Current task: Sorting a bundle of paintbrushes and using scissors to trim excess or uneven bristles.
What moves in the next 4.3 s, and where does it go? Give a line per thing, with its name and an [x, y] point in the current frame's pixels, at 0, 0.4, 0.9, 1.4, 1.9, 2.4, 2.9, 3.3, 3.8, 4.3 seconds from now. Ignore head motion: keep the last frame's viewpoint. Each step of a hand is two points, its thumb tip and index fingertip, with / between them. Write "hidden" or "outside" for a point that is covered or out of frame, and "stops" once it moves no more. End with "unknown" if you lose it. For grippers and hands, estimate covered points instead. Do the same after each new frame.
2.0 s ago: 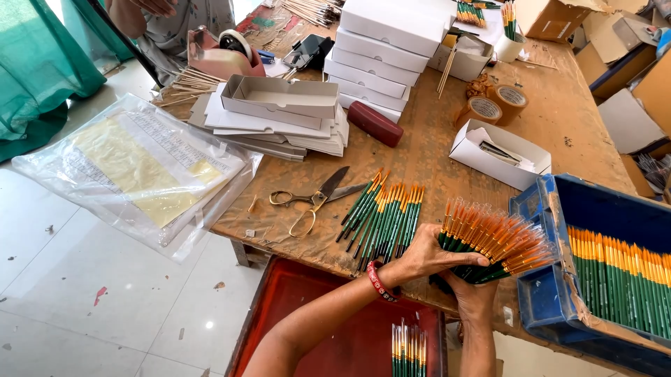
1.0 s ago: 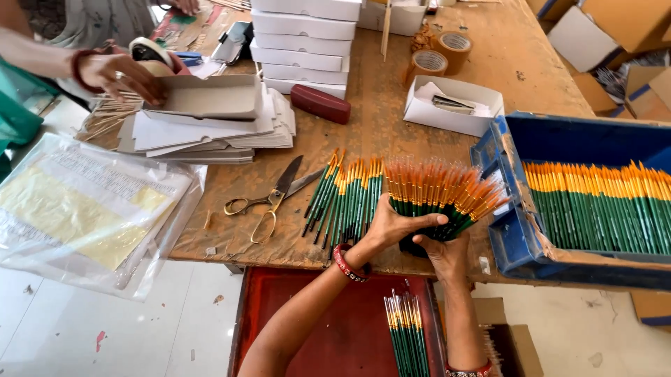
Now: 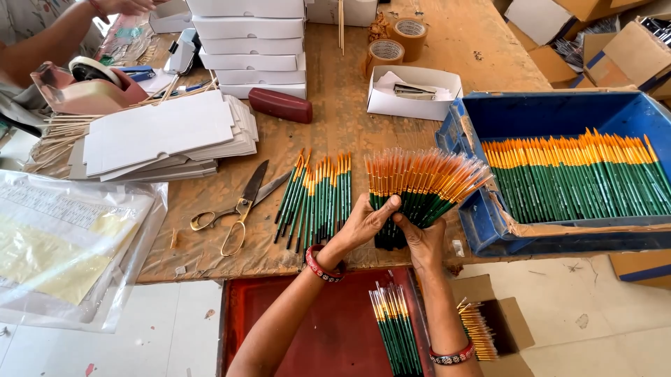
large bundle of green paintbrushes: [419, 193] [414, 195] [403, 196] [399, 193] [408, 202] [416, 222] [398, 200] [415, 208] [395, 196] [399, 196]
left hand: [399, 197]/[407, 197] [397, 197]/[402, 191] [406, 212]/[404, 198] [406, 208]/[401, 195] [413, 236]/[407, 199] [414, 267]/[398, 201] [409, 246]/[384, 201] [405, 249]/[393, 209] [394, 224]/[388, 204] [397, 216]/[400, 203]
right hand: [396, 217]/[401, 204] [391, 220]/[400, 206] [380, 228]/[390, 207] [385, 226]/[394, 210] [377, 243]/[382, 225] [408, 224]/[400, 195] [383, 229]/[389, 198] [405, 221]/[411, 199] [374, 237]/[387, 209] [375, 233]/[383, 213]

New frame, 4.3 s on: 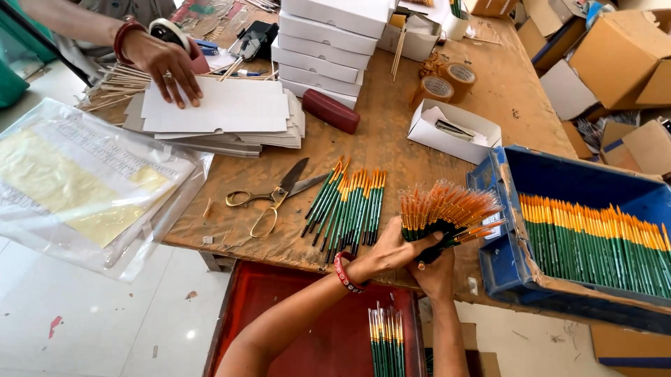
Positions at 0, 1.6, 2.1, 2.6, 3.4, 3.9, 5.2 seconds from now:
large bundle of green paintbrushes: [440, 218] outside outside outside [458, 370] stops
small bundle of capped green paintbrushes: [386, 343] [386, 343] [386, 343] [386, 343] [403, 351] [372, 351] [372, 319]
left hand: [439, 237]/[442, 225] [489, 255]/[471, 242] [322, 250]/[319, 236] unknown
right hand: [404, 248]/[416, 230] [540, 376]/outside [442, 374]/outside outside [433, 367]/[440, 338] [415, 371]/[430, 339] [342, 329]/[351, 314]

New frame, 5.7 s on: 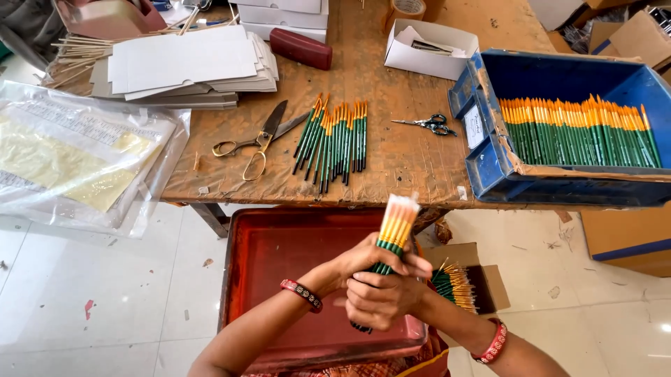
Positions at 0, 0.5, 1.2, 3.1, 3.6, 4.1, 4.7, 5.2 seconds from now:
small bundle of capped green paintbrushes: [386, 257] [550, 125] [534, 161] [449, 334] [454, 298] stops
small teal-handled scissors: [428, 124] [428, 124] [428, 124] [428, 124] [428, 124] [428, 124] [428, 122] [426, 147]
left hand: [402, 264]/[410, 252] [407, 274]/[405, 281] [397, 304]/[387, 302] [388, 321]/[386, 318] unknown
right hand: [345, 293]/[359, 297] [550, 99]/[567, 117] [498, 128]/[518, 140] [448, 350]/[440, 343] [435, 296]/[433, 294] [419, 282]/[426, 266] [449, 120]/[438, 106] [433, 159]/[439, 155]

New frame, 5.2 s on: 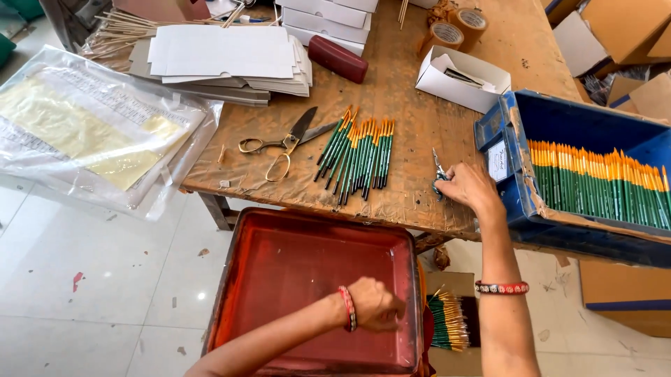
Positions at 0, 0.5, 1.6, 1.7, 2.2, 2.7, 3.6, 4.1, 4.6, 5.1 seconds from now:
small teal-handled scissors: [439, 175] [456, 180] [460, 183] [461, 183] [457, 184] [401, 301] [385, 337] [380, 336] [394, 327] [380, 338]
handful of green paintbrushes: [383, 154] [383, 154] [407, 151] [429, 141] [435, 161] [386, 278] [346, 318] [342, 319] [316, 322] [339, 312]
left hand: [398, 325]/[393, 315] [370, 134]/[365, 132] [406, 145]/[398, 145] [434, 138]/[421, 140] [452, 144]/[447, 147] [400, 256]/[412, 268] [369, 305]/[380, 292] [364, 305]/[376, 293] [328, 317]/[341, 303] [362, 306]/[372, 296]
right hand: [445, 188]/[451, 184] [445, 185]/[451, 183] [448, 187]/[454, 186] [449, 187]/[455, 185] [445, 187]/[454, 187] [390, 301]/[394, 293] [368, 354]/[372, 338] [363, 353]/[369, 337] [378, 334]/[383, 324] [363, 352]/[366, 337]

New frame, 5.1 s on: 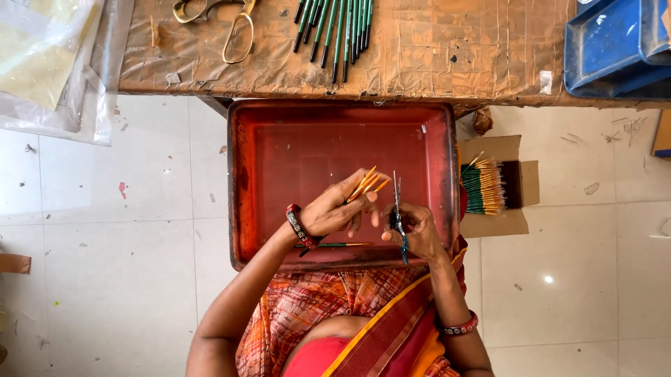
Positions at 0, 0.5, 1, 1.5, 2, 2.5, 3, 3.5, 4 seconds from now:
small teal-handled scissors: [398, 219] [393, 219] [403, 207] [396, 215] [391, 219] [391, 220] [408, 203] [397, 212] [391, 214]
handful of green paintbrushes: [344, 206] [345, 207] [338, 205] [342, 203] [344, 202] [345, 203] [328, 202] [341, 195] [343, 196]
left hand: [373, 195]/[385, 180] [375, 194]/[381, 182] [367, 197]/[364, 196] [369, 194]/[374, 187] [368, 193]/[375, 183] [368, 196]/[379, 183] [356, 195]/[354, 194] [366, 185]/[361, 185] [367, 185]/[370, 180]
right hand: [380, 236]/[384, 219] [375, 238]/[380, 219] [383, 221]/[389, 210] [380, 231]/[384, 215] [375, 238]/[380, 219] [373, 238]/[379, 221] [390, 215]/[394, 205] [380, 226]/[384, 211] [375, 232]/[379, 215]

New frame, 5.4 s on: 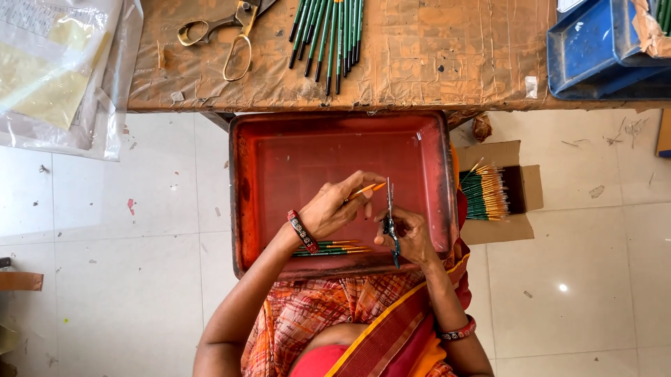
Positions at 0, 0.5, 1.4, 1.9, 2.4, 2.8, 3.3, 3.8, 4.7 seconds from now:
small teal-handled scissors: [390, 223] [389, 223] [396, 215] [398, 214] [397, 216] [396, 215] [409, 205] [408, 207] [411, 198]
handful of green paintbrushes: [342, 204] [341, 205] [329, 206] [344, 196] [346, 199] [344, 198] [336, 203] [324, 233] [324, 233]
left hand: [370, 192]/[381, 178] [362, 199]/[378, 178] [367, 206]/[358, 189] [374, 186]/[385, 167] [372, 187]/[391, 172] [372, 188]/[389, 169] [361, 197]/[371, 181] [364, 47]/[355, 48] outside
right hand: [374, 239]/[378, 223] [374, 240]/[377, 222] [382, 228]/[385, 214] [382, 230]/[383, 213] [381, 234]/[382, 215] [380, 232]/[383, 215] [390, 216]/[392, 205] [389, 213]/[395, 201] [395, 202]/[397, 194]

